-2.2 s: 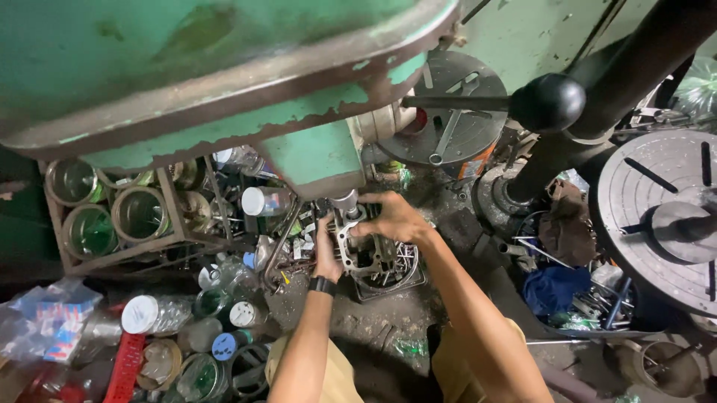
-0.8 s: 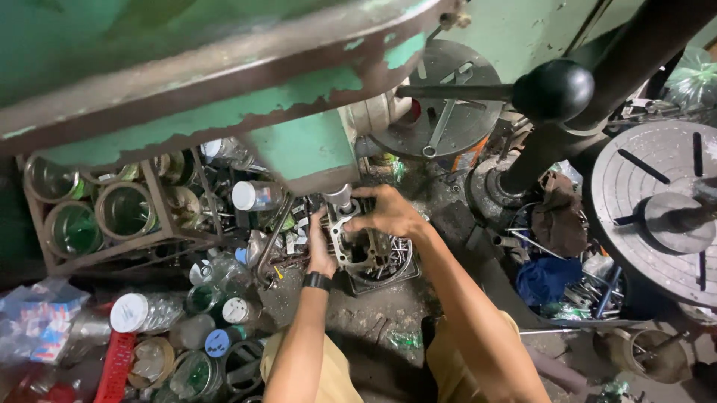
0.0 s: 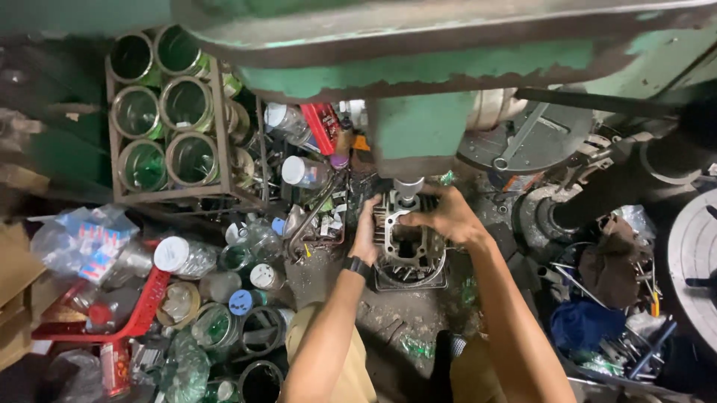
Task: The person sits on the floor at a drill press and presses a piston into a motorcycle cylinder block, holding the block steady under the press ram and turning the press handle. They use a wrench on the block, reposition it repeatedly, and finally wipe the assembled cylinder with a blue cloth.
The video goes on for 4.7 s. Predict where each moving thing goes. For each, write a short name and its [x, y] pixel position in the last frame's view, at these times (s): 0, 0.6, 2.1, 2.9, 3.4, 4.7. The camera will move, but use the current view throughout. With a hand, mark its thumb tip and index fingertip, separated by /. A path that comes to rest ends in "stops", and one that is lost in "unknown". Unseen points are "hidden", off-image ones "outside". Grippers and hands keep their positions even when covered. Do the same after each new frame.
finned metal motorcycle cylinder block: [407, 235] [404, 235] [405, 238] [421, 232] [425, 229] [411, 228]
left hand: [375, 198]/[390, 198] [374, 197]/[395, 203] [376, 198]/[392, 201] [483, 138]/[488, 121] [482, 134]/[481, 123] [374, 187]/[394, 184]
right hand: [403, 224]/[409, 194] [401, 223]/[404, 197] [404, 225]/[409, 188] [420, 221]/[416, 187] [422, 220]/[420, 186] [407, 217]/[410, 188]

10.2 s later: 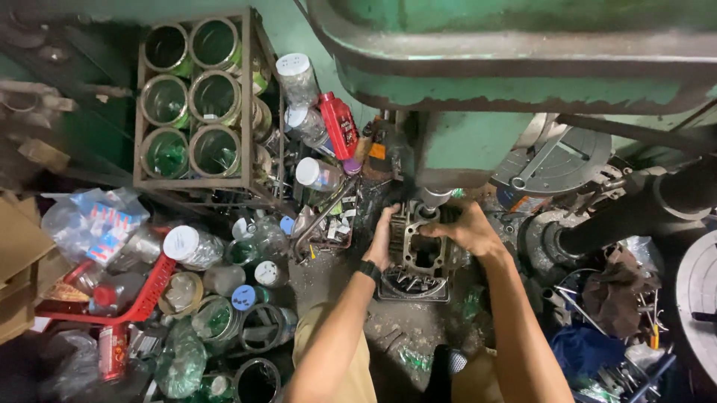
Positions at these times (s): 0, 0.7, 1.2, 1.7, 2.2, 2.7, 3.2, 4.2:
finned metal motorcycle cylinder block: [423, 243] [423, 244] [423, 245] [425, 246] [424, 249] [423, 245] [420, 244] [446, 248]
left hand: [394, 205]/[414, 213] [395, 205]/[416, 216] [394, 206]/[410, 212] [395, 207]/[410, 212] [396, 208]/[410, 215] [396, 207]/[412, 214] [390, 206]/[400, 208] [505, 164]/[513, 145]
right hand: [425, 233]/[429, 214] [425, 232]/[427, 206] [424, 232]/[429, 204] [425, 233]/[428, 205] [427, 236]/[432, 202] [427, 237]/[434, 198] [431, 236]/[431, 201] [449, 239]/[447, 204]

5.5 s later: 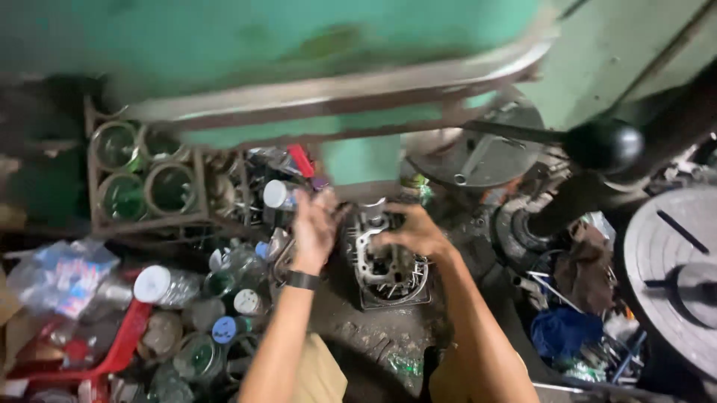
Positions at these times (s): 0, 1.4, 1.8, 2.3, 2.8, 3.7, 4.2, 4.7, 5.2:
left hand: [299, 202]/[326, 197] [345, 224]/[365, 218] [343, 222]/[361, 217] [348, 221]/[372, 225] [345, 223]/[364, 219] [349, 222]/[373, 227] stops

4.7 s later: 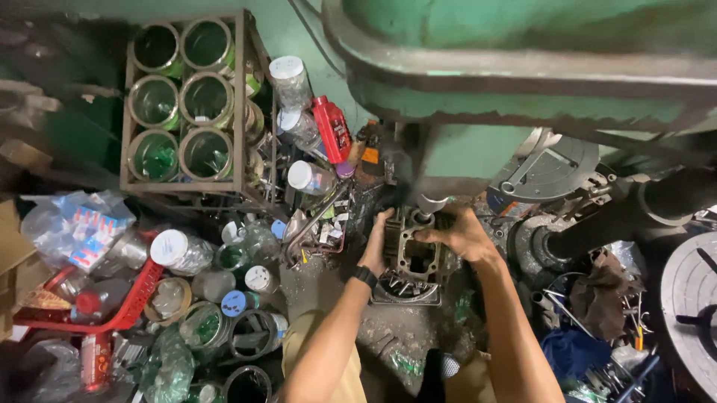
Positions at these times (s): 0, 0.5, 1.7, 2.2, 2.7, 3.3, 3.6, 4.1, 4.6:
finned metal motorcycle cylinder block: [418, 249] [417, 248] [431, 250] [432, 248] [440, 243] stops
left hand: [387, 209]/[407, 215] [389, 209]/[411, 216] [427, 179]/[441, 156] [489, 160]/[493, 152] [492, 158]/[490, 150] [485, 159]/[486, 148] [470, 154]/[468, 134] [395, 195]/[409, 196] [403, 208]/[422, 205]
right hand: [417, 239]/[420, 210] [421, 236]/[424, 212] [432, 238]/[430, 209] [430, 235]/[426, 235] [440, 233]/[432, 202] [442, 233]/[431, 206] [444, 236]/[439, 201] [440, 234]/[441, 201] [446, 237]/[447, 214]

